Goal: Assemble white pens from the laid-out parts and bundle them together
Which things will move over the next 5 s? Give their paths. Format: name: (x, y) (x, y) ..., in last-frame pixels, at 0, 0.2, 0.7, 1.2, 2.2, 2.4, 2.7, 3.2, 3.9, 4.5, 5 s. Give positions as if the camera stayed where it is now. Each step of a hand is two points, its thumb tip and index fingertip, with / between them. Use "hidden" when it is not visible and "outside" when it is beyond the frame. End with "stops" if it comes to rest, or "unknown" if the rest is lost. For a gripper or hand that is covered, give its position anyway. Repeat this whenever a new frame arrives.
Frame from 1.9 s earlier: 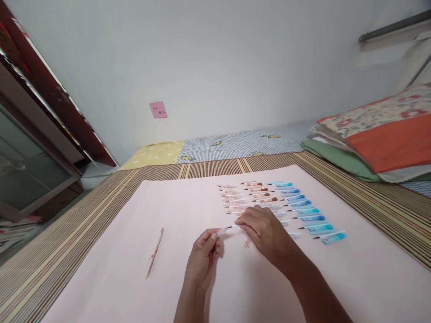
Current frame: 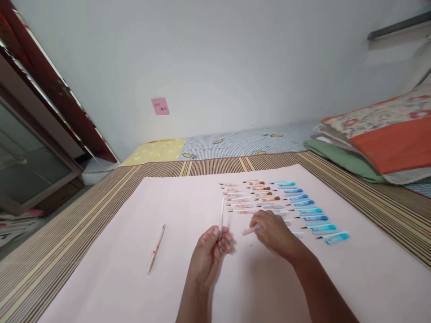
translucent pen grip section: (220, 234) (222, 234) (231, 236) (234, 237) (235, 237) (233, 235) (236, 236) (235, 229) (232, 230) (233, 229) (235, 227)
white pen refill: (222, 216) (223, 216) (238, 222) (243, 223) (243, 226) (241, 226) hidden hidden hidden hidden hidden
white pen barrel with pink print: (251, 231) (251, 219) (271, 206) (271, 205) (266, 210) (262, 211) (261, 214) (257, 209) (255, 208) (252, 207) (253, 205)
left hand: (221, 227)/(228, 231) (222, 228)/(229, 230) (231, 233)/(236, 236) (235, 236)/(238, 239) (236, 236)/(236, 240) (233, 233)/(238, 240) (232, 233)/(241, 244) (236, 231)/(235, 236) (235, 233)/(238, 228) (235, 228)/(231, 220) (236, 232)/(236, 233)
right hand: (261, 228)/(253, 231) (255, 221)/(252, 222) (262, 206)/(261, 205) (263, 204)/(261, 201) (254, 212)/(252, 210) (250, 215)/(249, 213) (253, 216)/(250, 217) (246, 218)/(244, 215) (242, 214)/(244, 220) (240, 209)/(241, 216) (238, 209)/(237, 215)

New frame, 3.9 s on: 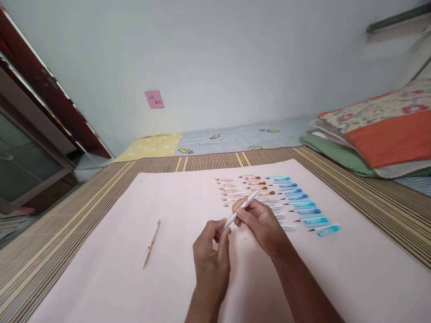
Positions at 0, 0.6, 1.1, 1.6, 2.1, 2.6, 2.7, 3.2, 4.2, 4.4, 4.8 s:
translucent pen grip section: (226, 225) (227, 223) (229, 221) (228, 222) (229, 219) (227, 219) (227, 218) (224, 218) (211, 216) stops
white pen barrel with pink print: (248, 202) (245, 201) (244, 199) (244, 199) (244, 198) (245, 197) (245, 198) (245, 199) (233, 209) (232, 208) (237, 210)
left hand: (229, 227)/(232, 223) (229, 223)/(225, 215) (230, 227)/(231, 227) (230, 222)/(228, 230) (225, 220)/(229, 230) (223, 217)/(228, 229) (226, 220)/(226, 228) (225, 220)/(223, 222) (209, 215)/(207, 219) (205, 215)/(203, 217) (211, 216)/(209, 217)
right hand: (237, 209)/(238, 215) (234, 204)/(235, 211) (232, 204)/(232, 210) (230, 206)/(230, 211) (232, 203)/(233, 210) (231, 204)/(232, 211) (231, 203)/(231, 210) (233, 202)/(227, 209) (242, 198)/(234, 200) (242, 198)/(229, 200) (250, 198)/(233, 199)

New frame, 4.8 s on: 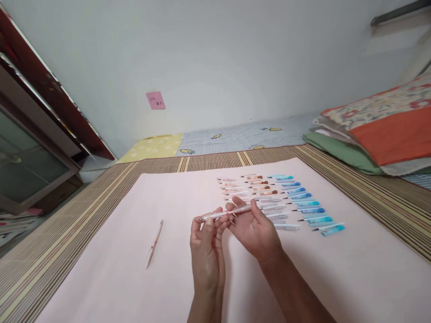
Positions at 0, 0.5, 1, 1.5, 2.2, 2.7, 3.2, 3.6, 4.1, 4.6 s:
translucent pen grip section: (212, 216) (214, 217) (214, 219) (205, 215) hidden hidden hidden hidden hidden (142, 264)
white pen barrel with pink print: (239, 210) (242, 209) (240, 209) (234, 212) (170, 226) (159, 229) (154, 231) (156, 231) (155, 234) (153, 237)
left hand: (212, 216)/(211, 217) (215, 215)/(212, 219) (214, 217)/(212, 220) (213, 216)/(208, 216) (164, 229)/(163, 230) (162, 234)/(160, 233) (159, 231)/(148, 229) (157, 236)/(154, 233) (168, 218)/(164, 218) (196, 214)/(197, 216)
right hand: (252, 197)/(234, 199) (256, 194)/(234, 200) (250, 197)/(235, 203) (248, 195)/(227, 203) (228, 209)/(222, 217) (229, 210)/(223, 217) (232, 209)/(227, 215) (233, 208)/(228, 214) (263, 200)/(257, 196) (250, 211)/(244, 208)

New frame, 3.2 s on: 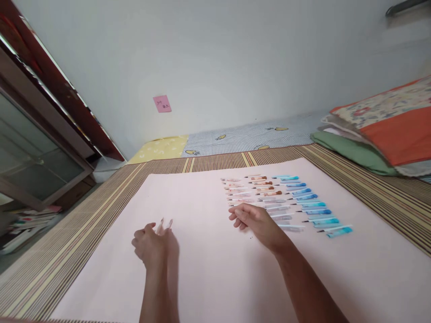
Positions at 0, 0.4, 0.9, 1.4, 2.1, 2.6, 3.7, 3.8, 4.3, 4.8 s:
translucent pen grip section: hidden hidden hidden (240, 208) (233, 211) (232, 213) (217, 219) (216, 218) (211, 218) (214, 221)
white pen refill: hidden hidden hidden (244, 210) (238, 216) (238, 220) (238, 223) (239, 223) (242, 225) (241, 220)
white pen barrel with orange print: hidden hidden hidden (247, 210) (231, 216) (241, 218) (250, 221) (248, 221) (250, 229) (250, 229)
left hand: (165, 228)/(155, 226) (164, 233)/(160, 230) (174, 216)/(170, 216) (200, 213)/(201, 215) (197, 213)/(199, 215) (218, 220)/(217, 214) (216, 217)/(216, 216) (216, 217)/(216, 216) (213, 217)/(211, 218) (214, 218)/(216, 216)
right hand: (234, 208)/(229, 214) (235, 208)/(230, 213) (266, 200)/(260, 196) (253, 211)/(247, 208) (246, 216)/(241, 219) (252, 217)/(246, 219) (254, 224)/(247, 225) (254, 225)/(248, 225) (257, 228)/(253, 229) (251, 220)/(248, 225)

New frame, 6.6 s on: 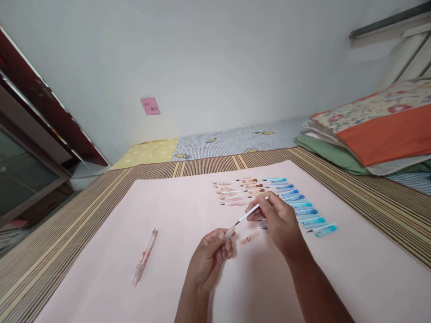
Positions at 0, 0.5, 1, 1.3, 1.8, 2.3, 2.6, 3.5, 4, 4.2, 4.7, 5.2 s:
translucent pen grip section: (228, 236) (230, 242) (231, 244) (232, 242) (223, 234) (220, 231) (224, 230) (224, 232) (218, 231) (220, 231) (223, 233) (229, 237)
white pen refill: (251, 212) (239, 224) (237, 229) (237, 228) (227, 220) (225, 217) (230, 221) (232, 223) (228, 221) (229, 221) (231, 226) hidden
white pen barrel with orange print: (250, 238) (250, 238) (250, 238) (250, 238) (250, 239) (249, 207) (265, 200) (257, 208) (257, 207) (253, 208) (247, 213) (243, 213)
left hand: (224, 231)/(234, 235) (230, 235)/(238, 239) (232, 236)/(242, 240) (232, 239)/(239, 238) (224, 233)/(228, 233) (220, 230)/(223, 229) (223, 231)/(225, 231) (223, 231)/(226, 233) (218, 230)/(221, 232) (219, 229)/(222, 231) (223, 232)/(228, 234) (227, 233)/(237, 243)
right hand: (259, 197)/(253, 207) (242, 207)/(240, 221) (239, 208)/(237, 224) (239, 208)/(234, 220) (264, 239)/(256, 237) (253, 207)/(253, 206) (267, 197)/(262, 197) (262, 202)/(256, 204) (262, 200)/(256, 202) (261, 202)/(254, 203) (249, 209)/(245, 206) (237, 220)/(235, 218)

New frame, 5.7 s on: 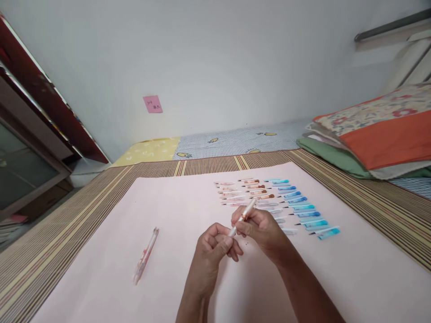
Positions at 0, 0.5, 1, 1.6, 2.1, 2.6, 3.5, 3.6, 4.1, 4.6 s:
translucent pen grip section: (232, 233) (223, 232) (229, 229) (233, 228) (234, 224) (231, 227) (221, 221) (222, 221) (227, 226) (217, 222)
white pen barrel with orange print: (246, 211) (242, 209) (247, 208) (251, 205) (252, 204) (249, 205) (244, 211) (244, 211) (246, 210) (240, 214)
left hand: (234, 236)/(234, 239) (230, 231)/(228, 232) (233, 230)/(234, 236) (235, 229)/(237, 235) (232, 223)/(238, 234) (234, 228)/(233, 227) (220, 222)/(220, 226) (220, 222)/(220, 227) (230, 227)/(228, 227) (214, 221)/(212, 224)
right hand: (235, 222)/(236, 224) (226, 214)/(229, 221) (233, 212)/(234, 217) (235, 209)/(236, 216) (237, 208)/(238, 216) (237, 206)/(235, 218) (232, 213)/(228, 213) (232, 213)/(228, 213) (234, 210)/(234, 224) (251, 203)/(235, 204)

